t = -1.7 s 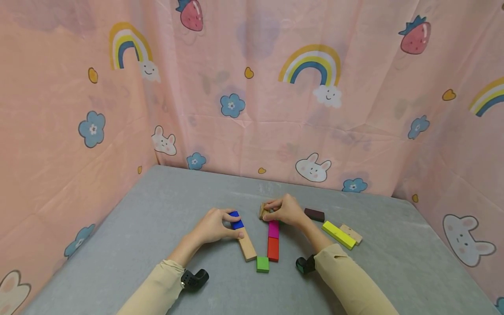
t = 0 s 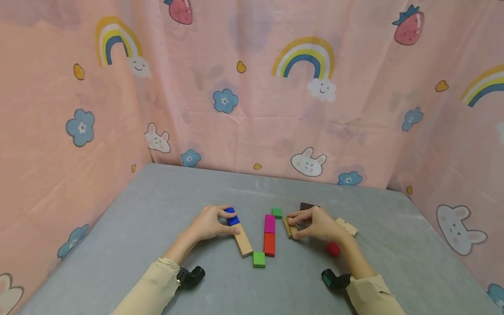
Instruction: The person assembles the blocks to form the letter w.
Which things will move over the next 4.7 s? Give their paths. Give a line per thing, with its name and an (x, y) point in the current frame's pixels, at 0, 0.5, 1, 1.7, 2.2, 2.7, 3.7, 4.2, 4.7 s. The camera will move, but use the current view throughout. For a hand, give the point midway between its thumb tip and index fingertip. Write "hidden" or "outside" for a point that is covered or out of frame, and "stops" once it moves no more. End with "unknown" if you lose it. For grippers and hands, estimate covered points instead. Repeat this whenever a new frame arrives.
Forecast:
right hand: (297, 229) (295, 228) (296, 227) (296, 226) (296, 227) (296, 227) (335, 225) (344, 216) (355, 231)

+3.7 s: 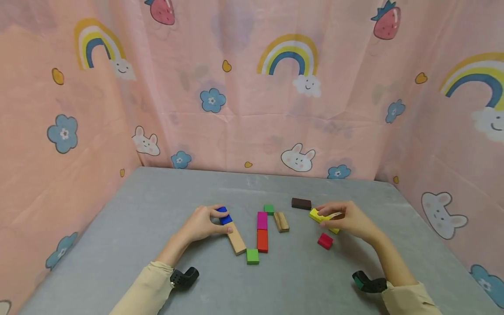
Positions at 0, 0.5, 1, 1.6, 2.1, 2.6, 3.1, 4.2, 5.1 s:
pale speckled wooden block: (337, 219) (337, 219) (337, 219) (335, 220) (335, 220) (335, 220) (334, 220) (326, 211) (298, 243)
right hand: (325, 218) (333, 210) (345, 223) (344, 224) (341, 223) (340, 222) (340, 222) (330, 214) (306, 244)

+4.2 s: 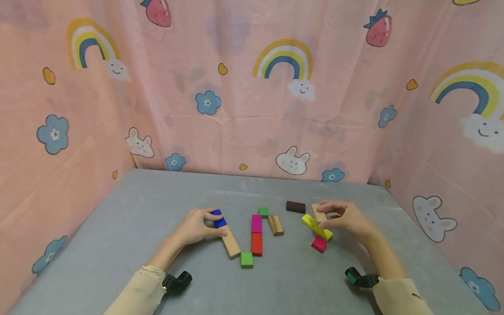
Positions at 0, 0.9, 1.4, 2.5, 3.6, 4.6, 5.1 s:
pale speckled wooden block: (320, 214) (292, 246) (288, 246) (283, 245) stops
right hand: (324, 217) (300, 247) (299, 249) (293, 247) stops

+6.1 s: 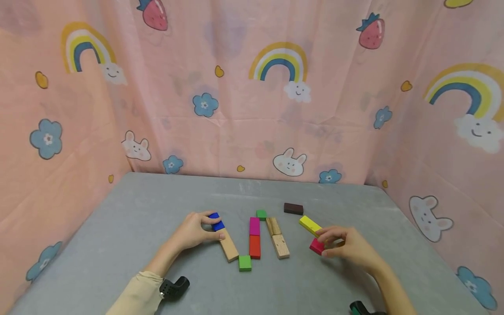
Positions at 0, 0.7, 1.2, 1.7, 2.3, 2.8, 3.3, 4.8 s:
small crimson block: (317, 246) (317, 247) (318, 252) (307, 252) (296, 263) stops
right hand: (324, 246) (324, 253) (325, 253) (315, 253) (305, 263) stops

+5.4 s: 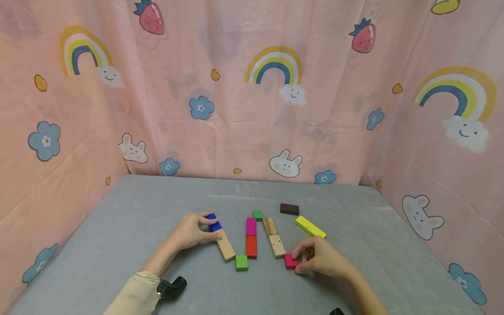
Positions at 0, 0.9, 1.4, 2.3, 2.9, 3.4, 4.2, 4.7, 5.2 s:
long yellow block: (310, 227) (310, 227) (310, 227) (310, 229) (310, 231) (309, 231) (308, 227) (303, 234) (301, 239)
right hand: (300, 262) (314, 239) (319, 231) (319, 233) (319, 233) (317, 233) (312, 227) (307, 235) (304, 241)

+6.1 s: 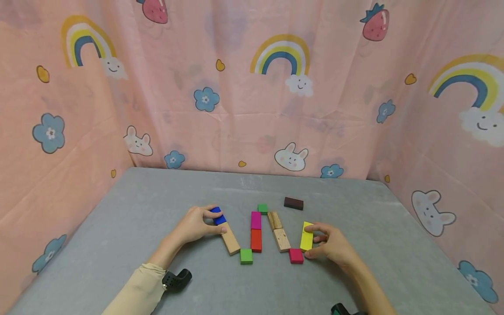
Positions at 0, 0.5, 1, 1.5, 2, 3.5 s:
dark brown block: (294, 203) (294, 203) (294, 203) (294, 203) (293, 202) (303, 208)
right hand: (310, 241) (309, 240) (310, 233) (313, 208) (303, 205) (307, 208)

